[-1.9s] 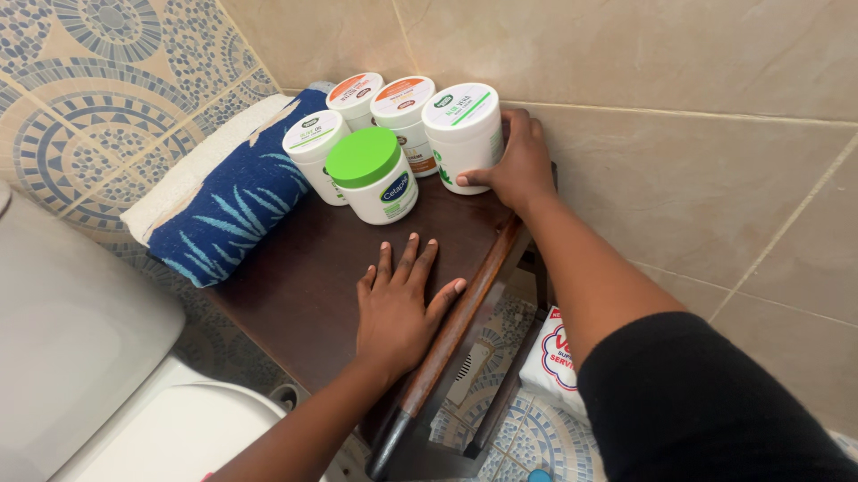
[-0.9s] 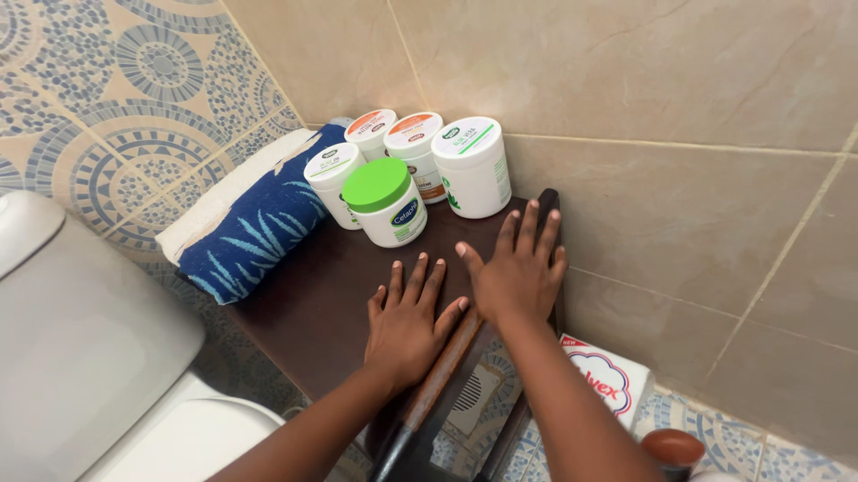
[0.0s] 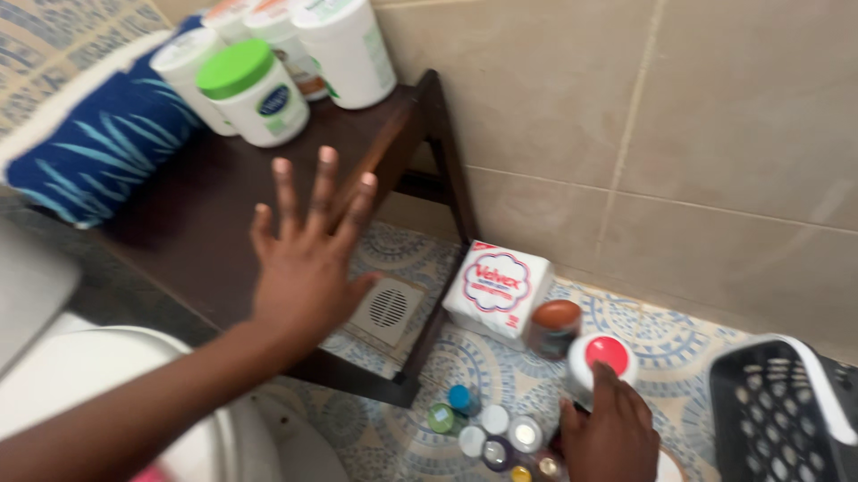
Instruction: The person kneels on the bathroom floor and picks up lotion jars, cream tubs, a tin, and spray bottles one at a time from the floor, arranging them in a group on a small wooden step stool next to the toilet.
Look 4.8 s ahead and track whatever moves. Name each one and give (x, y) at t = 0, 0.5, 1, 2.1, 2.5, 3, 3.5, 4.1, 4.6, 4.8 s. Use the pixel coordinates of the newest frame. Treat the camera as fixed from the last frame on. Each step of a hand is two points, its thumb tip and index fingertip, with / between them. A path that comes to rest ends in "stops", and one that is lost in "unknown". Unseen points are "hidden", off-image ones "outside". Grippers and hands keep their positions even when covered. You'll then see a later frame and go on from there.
brown Beach jar with white lid label: (668, 469) (668, 469) (681, 476) (614, 455) (557, 443) (508, 397) (484, 409) (472, 409) (382, 320) (323, 226)
left hand: (376, 280)/(370, 178) (442, 343)/(469, 248) outside/(516, 393) (518, 315)/(549, 313) (463, 301)/(504, 288) (414, 280)/(467, 274) (405, 280)/(469, 274) (414, 290)/(487, 285) (357, 233)/(438, 233) (263, 156)/(384, 165)
right hand: (563, 401)/(599, 359) outside/(640, 429) outside/(681, 443) (579, 383)/(572, 331) (587, 364)/(549, 317) (524, 354)/(586, 308) (528, 357)/(576, 310) (492, 380)/(571, 314) (418, 325)/(500, 228) (311, 285)/(433, 129)

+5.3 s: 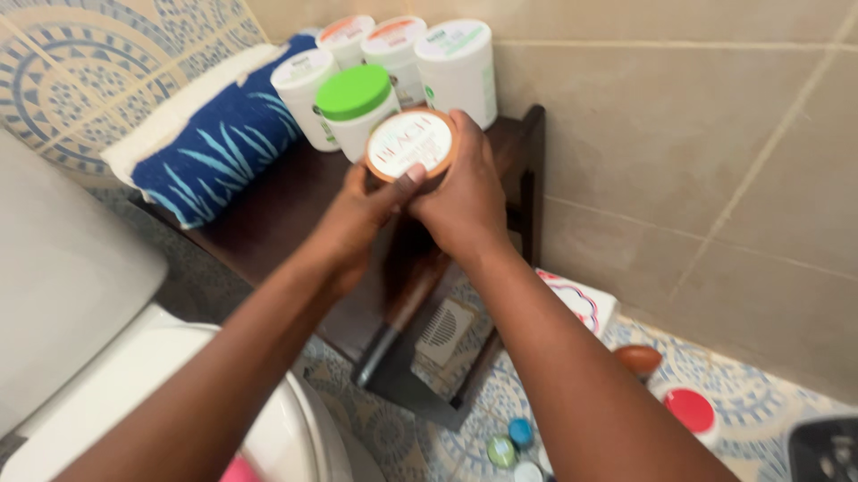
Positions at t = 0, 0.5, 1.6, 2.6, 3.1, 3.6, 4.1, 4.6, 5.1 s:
brown Beach jar with white lid label: (412, 151) (430, 143) (424, 137) stops
left hand: (417, 172)/(393, 146) (438, 165)/(388, 161) (391, 151)/(340, 154) (396, 83)/(330, 41) (386, 80)/(340, 64) (361, 125)/(292, 92) (331, 11)/(294, 22) (410, 49)/(370, 28) (458, 86)/(418, 27)
right hand: (395, 196)/(460, 109) (416, 177)/(473, 104) (407, 186)/(467, 108) (387, 187)/(415, 83) (375, 200)/(410, 121) (381, 199)/(440, 109) (351, 300)/(412, 245) (360, 296)/(407, 246) (364, 296)/(408, 249)

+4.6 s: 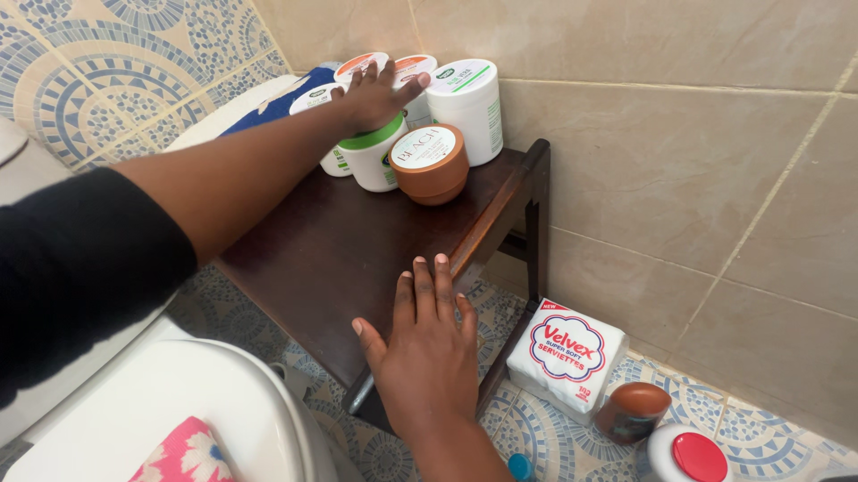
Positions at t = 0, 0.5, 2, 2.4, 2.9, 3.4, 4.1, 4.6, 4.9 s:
yellow and white striped spray can: hidden hidden hidden hidden hidden hidden hidden outside (638, 465)
left hand: (423, 82)/(387, 61) (466, 119)/(430, 63) (472, 211)/(435, 134) outside/(600, 387) outside/(597, 460) outside/(647, 462) outside/(574, 411) outside/(634, 445) (607, 443)/(604, 362)
right hand: (360, 320)/(410, 272) (364, 321)/(411, 275) (397, 317)/(448, 257) (599, 454)/(668, 392) outside outside outside outside (714, 456)/(639, 419)

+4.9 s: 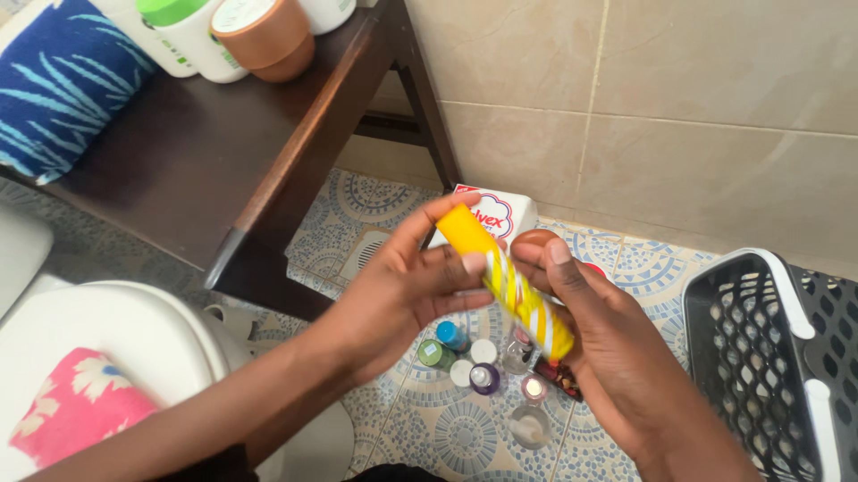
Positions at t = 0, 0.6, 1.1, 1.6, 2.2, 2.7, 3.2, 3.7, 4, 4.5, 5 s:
yellow and white striped spray can: (507, 283) (495, 241) (490, 229) (495, 221) (420, 152) outside outside outside outside outside outside
left hand: (472, 266)/(476, 204) (413, 189)/(448, 167) (409, 167)/(441, 159) (383, 149)/(443, 174) (367, 131)/(376, 87) outside outside outside outside outside outside
right hand: (560, 254)/(514, 250) (561, 272)/(545, 245) (559, 276)/(531, 238) (618, 244)/(573, 236) (524, 222)/(492, 187) (392, 92)/(399, 74) (446, 144)/(445, 130) (448, 157)/(444, 144) (449, 158)/(447, 146) (459, 167)/(455, 156) (456, 170)/(455, 157)

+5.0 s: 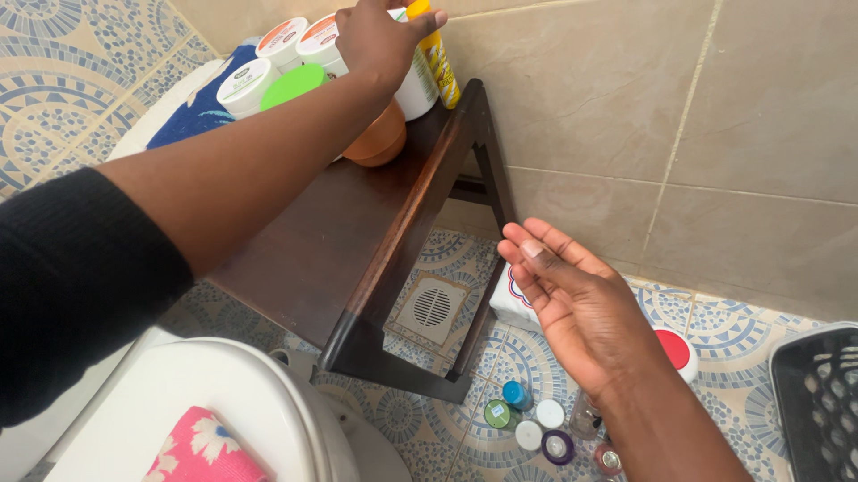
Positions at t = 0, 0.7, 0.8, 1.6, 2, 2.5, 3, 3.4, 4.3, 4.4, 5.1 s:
yellow and white striped spray can: (434, 56) (425, 57) (421, 58) (414, 75) stops
blue kids sunscreen bottle: (516, 395) (516, 395) (516, 395) (516, 395) (516, 395) (516, 395) (481, 373) (483, 365) (500, 308) (506, 315) (519, 336)
left hand: (441, 19)/(406, 10) (424, 25)/(396, 16) (419, 26)/(386, 22) (418, 122)/(393, 91) (472, 371)/(524, 325) (460, 365)/(505, 335) (436, 377)/(472, 349) (427, 368)/(458, 334) (453, 285)/(456, 240) (454, 272)/(464, 249) (466, 284)/(482, 268)
right hand: (539, 247)/(529, 227) (540, 251)/(531, 231) (544, 252)/(536, 233) (585, 348)/(584, 335) (548, 374)/(548, 352) (581, 439)/(565, 416) (489, 380)/(478, 365) (482, 359)/(476, 344) (565, 310)/(527, 290) (577, 317)/(551, 294) (613, 316)/(584, 302)

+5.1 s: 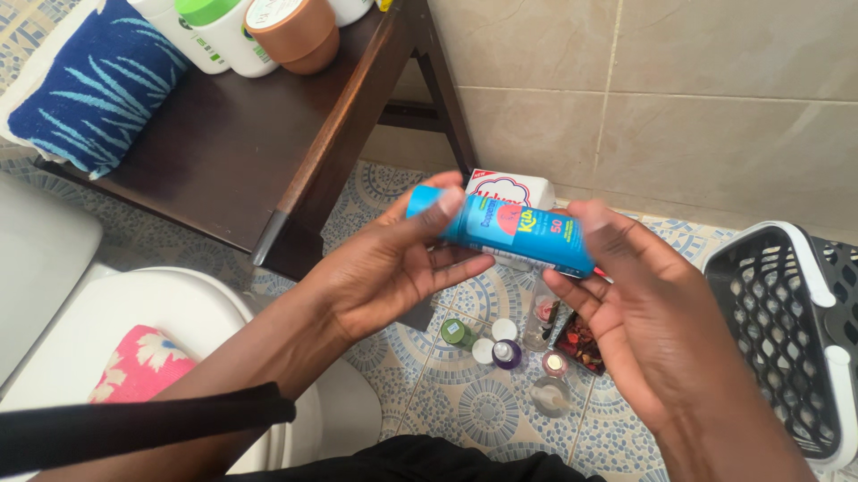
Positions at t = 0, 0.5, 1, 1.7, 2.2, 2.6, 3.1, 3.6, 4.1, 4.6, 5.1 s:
blue kids sunscreen bottle: (507, 230) (472, 204) (329, 16) outside (365, 2) outside outside (354, 7) stops
left hand: (446, 199)/(463, 187) (434, 192)/(427, 156) outside outside outside outside outside (421, 76)/(391, 33) (452, 276)/(475, 300) (411, 300)/(434, 320) (387, 314)/(407, 326)
right hand: (605, 224)/(572, 217) (535, 221)/(531, 200) (392, 85)/(392, 66) (439, 111)/(461, 92) (450, 108)/(466, 84) (455, 114)/(468, 89) (453, 121)/(467, 99) (515, 165)/(517, 146) (560, 298)/(561, 273) (545, 366)/(543, 350) (500, 369)/(489, 339)

